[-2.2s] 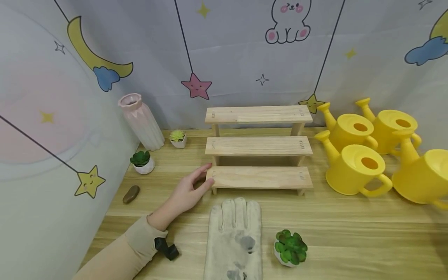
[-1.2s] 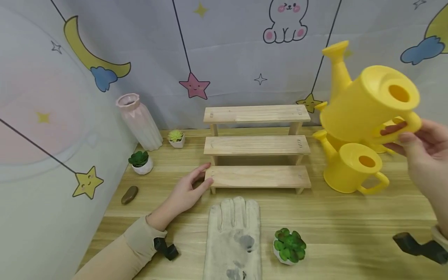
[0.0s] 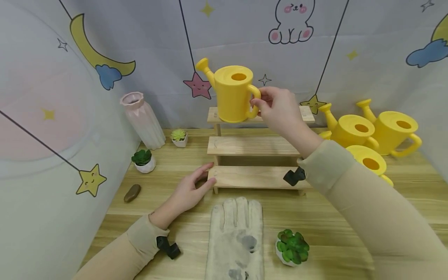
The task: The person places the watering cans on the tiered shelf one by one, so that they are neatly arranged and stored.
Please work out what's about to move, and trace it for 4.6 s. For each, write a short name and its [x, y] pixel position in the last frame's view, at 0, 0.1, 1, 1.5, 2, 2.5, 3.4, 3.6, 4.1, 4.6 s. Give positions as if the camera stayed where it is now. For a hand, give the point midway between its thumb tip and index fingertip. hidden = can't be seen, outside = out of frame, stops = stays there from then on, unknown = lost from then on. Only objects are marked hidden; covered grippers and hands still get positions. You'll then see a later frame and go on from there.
yellow watering can: [364, 162] [364, 162] [364, 162] [364, 162] [364, 162] [364, 162] [358, 171] [358, 171] [358, 172] [375, 159]
right hand: [251, 99] [250, 99] [249, 98] [268, 100] [345, 121] [394, 155] [374, 181] [372, 186] [373, 189] [391, 176]

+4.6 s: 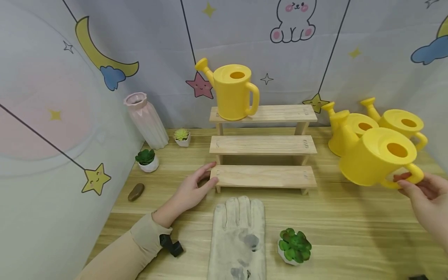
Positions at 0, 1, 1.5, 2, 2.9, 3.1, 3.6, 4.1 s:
yellow watering can: [377, 157] [321, 94] [305, 90] [299, 89] stops
right hand: [395, 175] [337, 108] [321, 101] [314, 98] [314, 98] [322, 97] [392, 111] [417, 134]

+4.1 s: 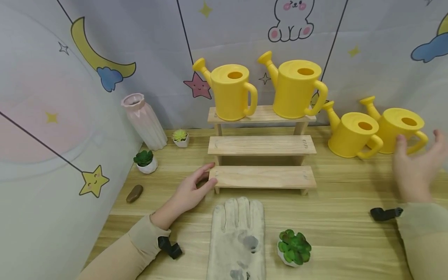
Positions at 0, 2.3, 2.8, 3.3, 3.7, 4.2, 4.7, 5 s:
yellow watering can: [398, 130] [416, 80] [292, 115] [244, 131] [236, 134] [233, 133] stops
right hand: [418, 133] [416, 116] [314, 141] [268, 147] [258, 146] [253, 144] stops

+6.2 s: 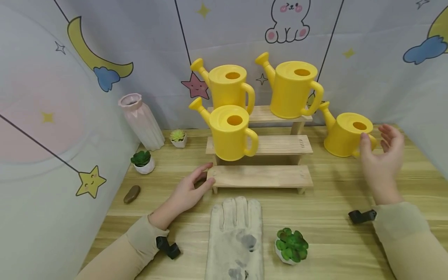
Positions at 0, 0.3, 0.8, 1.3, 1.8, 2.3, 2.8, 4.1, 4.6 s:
yellow watering can: [348, 135] [348, 135] [349, 134] [350, 134] [350, 135] [384, 102] [370, 100] [300, 135] hidden
right hand: [369, 129] [371, 133] [368, 137] [364, 142] [364, 143] [393, 121] [377, 128] [316, 147] unknown

